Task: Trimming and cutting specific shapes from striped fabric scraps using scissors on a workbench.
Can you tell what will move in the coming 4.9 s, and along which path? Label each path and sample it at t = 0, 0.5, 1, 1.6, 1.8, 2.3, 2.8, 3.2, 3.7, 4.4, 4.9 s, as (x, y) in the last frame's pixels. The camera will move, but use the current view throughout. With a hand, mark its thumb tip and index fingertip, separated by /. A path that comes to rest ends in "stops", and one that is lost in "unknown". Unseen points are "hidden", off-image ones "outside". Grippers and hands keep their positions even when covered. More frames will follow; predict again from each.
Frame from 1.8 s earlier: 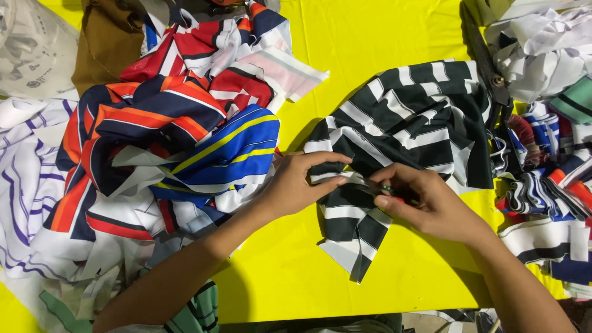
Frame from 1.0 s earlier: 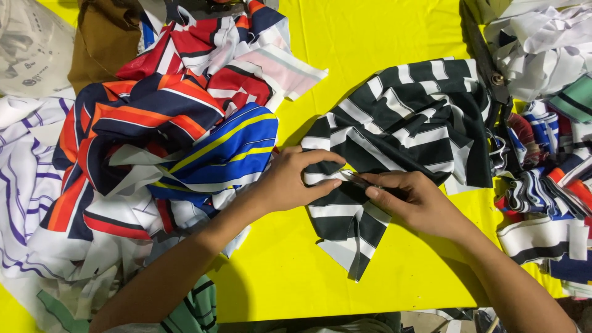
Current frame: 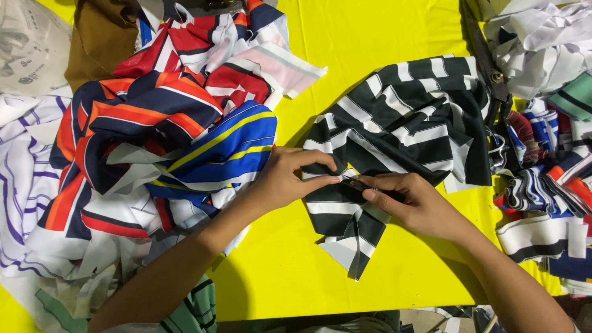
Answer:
left hand: (336, 179)/(341, 168) (334, 185)/(342, 167) (332, 194)/(344, 175) (332, 196)/(345, 179) (333, 197)/(346, 179) (338, 197)/(352, 179) (336, 198)/(350, 180) (336, 200)/(351, 182) (337, 201)/(351, 181) (330, 197)/(344, 173) (336, 182)/(348, 152)
right hand: (367, 198)/(351, 184) (368, 198)/(351, 189) (364, 201)/(349, 191) (361, 205)/(346, 191) (366, 206)/(349, 194) (360, 208)/(343, 193) (359, 208)/(344, 195) (361, 206)/(344, 196) (358, 206)/(341, 197) (360, 207)/(345, 197) (361, 209)/(357, 181)

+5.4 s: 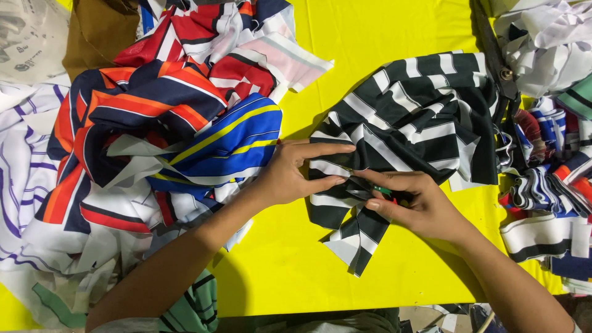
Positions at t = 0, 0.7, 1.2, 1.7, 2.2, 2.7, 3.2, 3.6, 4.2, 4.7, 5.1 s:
small red and green thread snips: (375, 190) (374, 181) (377, 185) (391, 178) (425, 158) (401, 174) (406, 155) (381, 182) (373, 181) (374, 184) (377, 187)
left hand: (341, 180)/(356, 145) (334, 173)/(330, 151) (339, 176)/(354, 155) (351, 175)/(340, 118) (340, 152)/(345, 132) (345, 163)/(357, 129) (337, 156)/(345, 142) (344, 174)/(354, 153) (342, 181)/(359, 150) (337, 193)/(359, 164) (334, 197)/(357, 173)
right hand: (370, 207)/(359, 175) (377, 191)/(360, 176) (387, 193)/(369, 195) (368, 197)/(367, 191) (398, 195)/(408, 186) (373, 202)/(377, 193) (407, 162)/(405, 168) (371, 191)/(363, 188) (374, 185)/(362, 175) (377, 190)/(367, 187) (373, 192)/(366, 198)

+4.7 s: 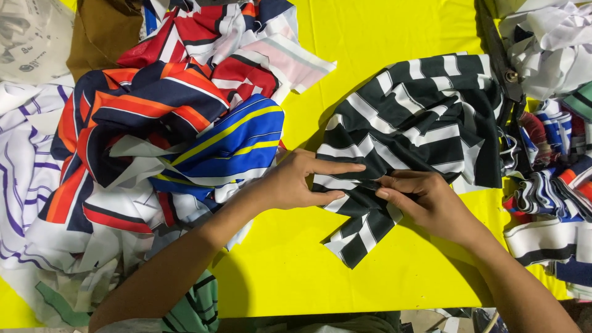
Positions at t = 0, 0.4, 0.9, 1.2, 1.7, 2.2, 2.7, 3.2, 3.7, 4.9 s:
left hand: (340, 195)/(361, 166) (337, 199)/(360, 175) (339, 200)/(362, 176) stops
right hand: (379, 192)/(369, 189) (375, 194)/(369, 200) (374, 196)/(371, 206) (376, 196)/(373, 208) (376, 197)/(376, 212) (378, 198)/(370, 204) (376, 199)/(367, 207) (376, 198)/(368, 207) (375, 201)/(366, 206) (372, 203)/(361, 204)

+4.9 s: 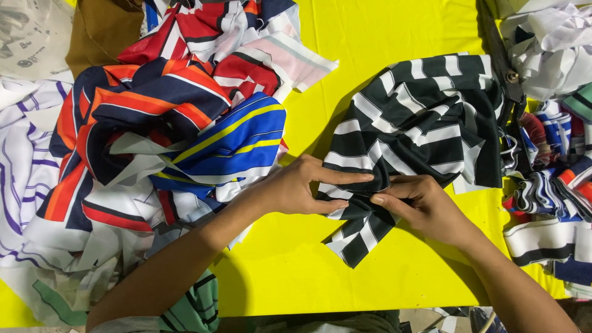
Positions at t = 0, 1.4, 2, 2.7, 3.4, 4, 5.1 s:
small red and green thread snips: (377, 194) (376, 195) (375, 195) (375, 195) (374, 195) (374, 194) (375, 179)
left hand: (342, 204)/(367, 178) (343, 205)/(369, 178) (342, 206)/(370, 178) (342, 206)/(370, 177) (343, 207)/(372, 176) (344, 207)/(373, 177) (350, 182)/(368, 140)
right hand: (374, 202)/(363, 203) (374, 201)/(363, 207) (376, 202)/(366, 205) (372, 202)/(363, 205) (369, 202)/(361, 206) (367, 200)/(358, 203) (382, 183)/(366, 188)

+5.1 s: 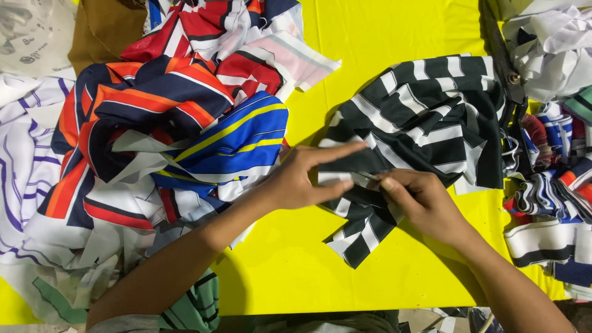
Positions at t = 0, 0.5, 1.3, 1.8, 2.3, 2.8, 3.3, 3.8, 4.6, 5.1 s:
black and white striped fabric: (407, 142) (408, 141) (412, 141) (409, 142) (400, 153) (399, 151) (402, 150) (400, 148) stops
small red and green thread snips: (376, 179) (408, 175) (420, 179) (414, 180) (419, 180) (408, 187) (427, 165) (408, 172) (397, 188) (400, 187)
left hand: (352, 182)/(371, 141) (344, 157)/(358, 128) (347, 167)/(355, 141) (346, 169)/(348, 159) (337, 183)/(339, 180) (350, 192)/(372, 173) (364, 193)/(357, 182) (366, 196)/(358, 168) (371, 192)/(379, 166) (365, 188)/(367, 174)
right hand: (383, 183)/(368, 188) (371, 199)/(386, 191) (387, 192)/(411, 196) (385, 197)/(401, 198) (385, 193)/(408, 196) (366, 206)/(405, 204) (399, 184)/(409, 185) (382, 188)/(376, 180) (371, 206)/(369, 204) (368, 199)/(366, 195)

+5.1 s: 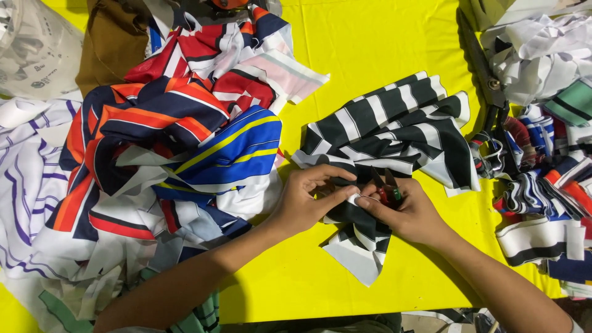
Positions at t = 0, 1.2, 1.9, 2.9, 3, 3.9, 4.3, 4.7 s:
small red and green thread snips: (388, 190) (369, 197) (368, 200) stops
left hand: (354, 192)/(355, 179) (344, 206)/(358, 178) (347, 209)/(364, 175) stops
right hand: (359, 202)/(358, 199) (368, 206)/(350, 196) (370, 208)/(351, 201) (366, 209)/(347, 201) (366, 208)/(349, 200) (364, 208)/(347, 201) (363, 207)/(345, 198) (361, 206)/(342, 198)

